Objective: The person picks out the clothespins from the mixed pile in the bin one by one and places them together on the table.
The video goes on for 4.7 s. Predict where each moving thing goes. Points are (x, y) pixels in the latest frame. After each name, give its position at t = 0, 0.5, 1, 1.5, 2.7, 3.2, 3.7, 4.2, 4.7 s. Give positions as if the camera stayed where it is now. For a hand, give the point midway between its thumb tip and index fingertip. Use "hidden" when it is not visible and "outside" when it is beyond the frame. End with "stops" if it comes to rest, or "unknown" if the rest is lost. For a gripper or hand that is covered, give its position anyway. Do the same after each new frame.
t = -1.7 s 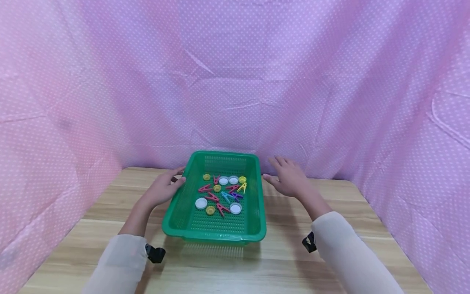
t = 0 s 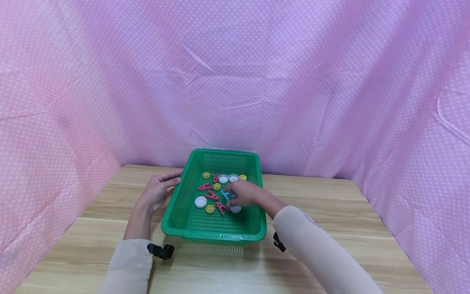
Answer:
red clothespin: (222, 207) (222, 207) (220, 208) (218, 208) (220, 204) (233, 192) (248, 185) (267, 179) (284, 184)
right hand: (222, 200) (219, 208) (215, 213) (215, 212) (220, 207) (232, 196) (249, 188) (268, 185) (283, 188)

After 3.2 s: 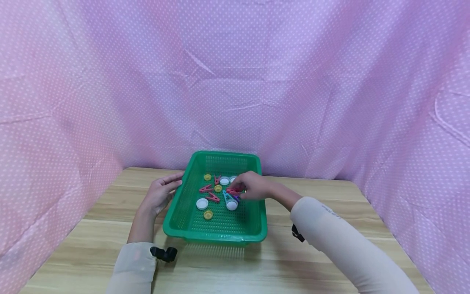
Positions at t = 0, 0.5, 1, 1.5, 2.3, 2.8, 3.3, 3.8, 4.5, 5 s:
red clothespin: (234, 192) (248, 185) (267, 179) (283, 184) (304, 189) (317, 194) (331, 198) (338, 198) stops
right hand: (232, 195) (249, 187) (267, 185) (283, 188) (303, 194) (317, 198) (331, 202) (337, 202) (340, 204) (342, 200)

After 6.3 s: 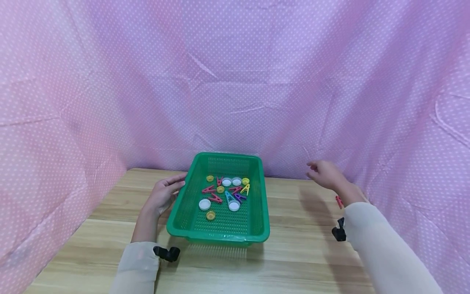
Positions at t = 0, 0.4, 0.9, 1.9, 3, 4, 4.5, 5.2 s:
right hand: (307, 169) (293, 165) (276, 164) (244, 166) (222, 173) (224, 189) (223, 197) (218, 198)

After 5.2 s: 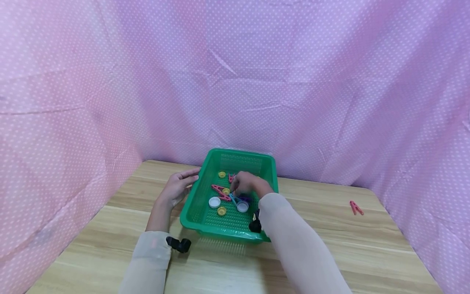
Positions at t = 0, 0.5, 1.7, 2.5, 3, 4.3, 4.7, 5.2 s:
red clothespin: hidden hidden (233, 188) (233, 188) (234, 187) (234, 170) (241, 164) (257, 163)
right hand: (230, 194) (231, 191) (230, 191) (230, 190) (231, 190) (232, 173) (239, 167) (255, 166)

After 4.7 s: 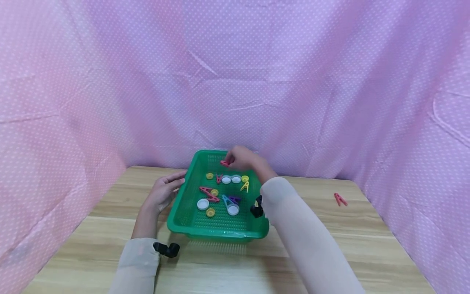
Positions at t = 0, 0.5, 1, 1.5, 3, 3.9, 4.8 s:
red clothespin: (225, 163) (241, 162) (266, 165) (289, 172) (326, 197) stops
right hand: (225, 167) (240, 165) (266, 170) (289, 177) (325, 204) (329, 204) (313, 175)

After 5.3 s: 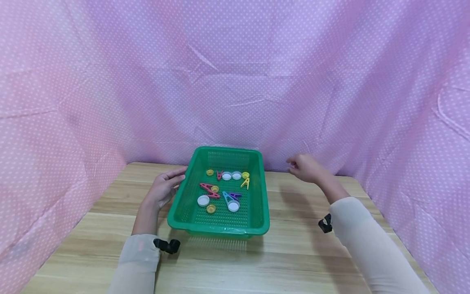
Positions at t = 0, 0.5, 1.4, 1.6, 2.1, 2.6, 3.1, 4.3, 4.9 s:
right hand: (287, 167) (267, 166) (239, 171) (236, 174) (232, 184) (232, 195) (231, 201) (231, 201) (231, 194)

